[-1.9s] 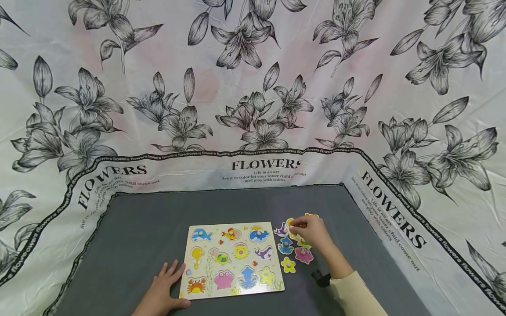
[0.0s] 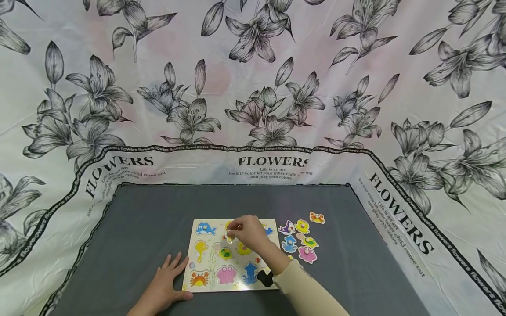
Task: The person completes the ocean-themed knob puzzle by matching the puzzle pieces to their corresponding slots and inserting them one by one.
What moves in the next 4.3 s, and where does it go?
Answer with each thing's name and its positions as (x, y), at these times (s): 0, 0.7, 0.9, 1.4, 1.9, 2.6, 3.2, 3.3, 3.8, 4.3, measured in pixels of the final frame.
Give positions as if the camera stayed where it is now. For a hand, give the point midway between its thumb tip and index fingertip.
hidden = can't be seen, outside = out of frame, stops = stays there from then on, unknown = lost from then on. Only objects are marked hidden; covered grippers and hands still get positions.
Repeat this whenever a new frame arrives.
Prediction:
yellow seahorse puzzle piece: (230, 232) (213, 238) (207, 241) (200, 249) stops
right hand: (231, 231) (215, 237) (209, 238) (204, 244) (203, 249) (202, 250) (209, 241) (211, 240) (223, 230) (246, 224)

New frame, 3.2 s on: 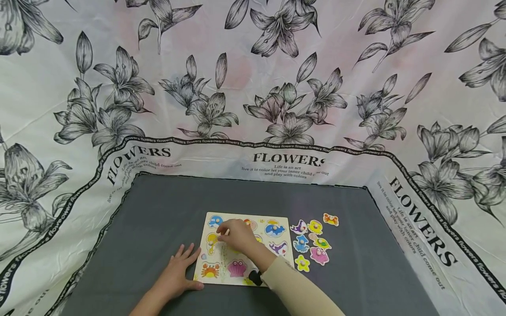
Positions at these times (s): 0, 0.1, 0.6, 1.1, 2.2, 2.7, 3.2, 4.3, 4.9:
green turtle puzzle piece: (321, 243) (321, 243) (321, 243) (321, 243) (321, 243) (321, 243) (320, 242) (314, 230) (291, 228)
right hand: (222, 235) (224, 234) (237, 225) (260, 221) (316, 220) (322, 229) (323, 239) (309, 230) (289, 227)

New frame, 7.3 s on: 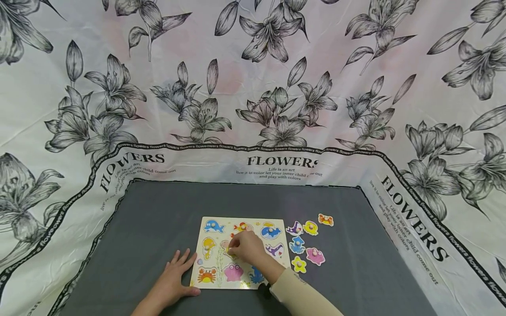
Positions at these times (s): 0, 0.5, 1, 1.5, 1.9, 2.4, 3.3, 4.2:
right hand: (233, 250) (233, 250) (245, 238) (270, 227) (286, 224) (310, 220) (314, 225) (306, 221)

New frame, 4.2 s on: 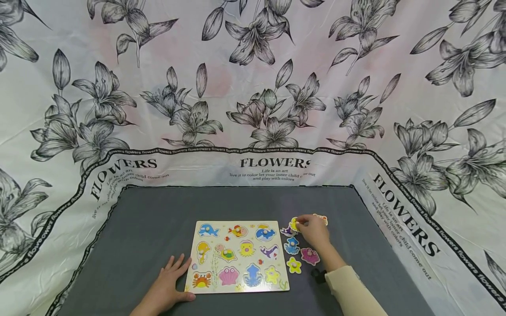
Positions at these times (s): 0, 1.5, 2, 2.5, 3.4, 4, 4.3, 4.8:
round yellow sea creature puzzle piece: (296, 224) (255, 240) (245, 248) stops
right hand: (300, 221) (257, 237) (250, 242) (248, 244) (247, 247) (258, 233) (272, 227) (291, 223)

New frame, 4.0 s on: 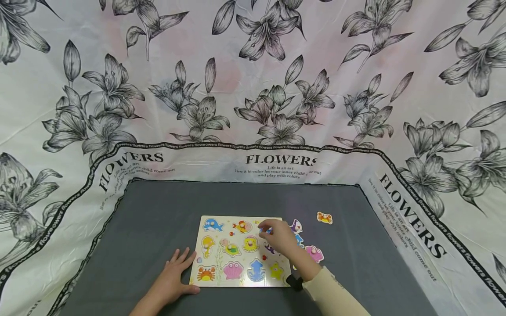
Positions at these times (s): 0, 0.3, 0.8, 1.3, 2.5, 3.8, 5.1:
purple dolphin puzzle piece: (296, 226) (296, 226) (296, 226) (293, 229) (289, 229) (272, 249) (272, 248)
right hand: (263, 230) (277, 224) (296, 220) (298, 225) (293, 229) (278, 249) (279, 248)

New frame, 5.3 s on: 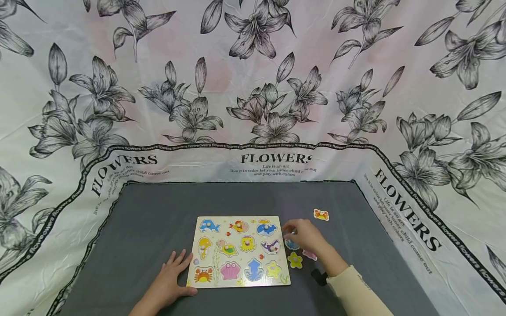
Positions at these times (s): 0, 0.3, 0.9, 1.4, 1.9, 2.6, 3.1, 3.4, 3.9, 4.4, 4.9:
orange crab puzzle piece: (321, 214) (321, 214) (321, 214) (319, 214) (318, 214) (308, 210) (294, 212) (284, 215) (266, 222) (243, 235) (224, 243)
right hand: (287, 234) (304, 218) (324, 210) (324, 212) (323, 212) (313, 208) (300, 210) (289, 215) (272, 222) (248, 236) (230, 245)

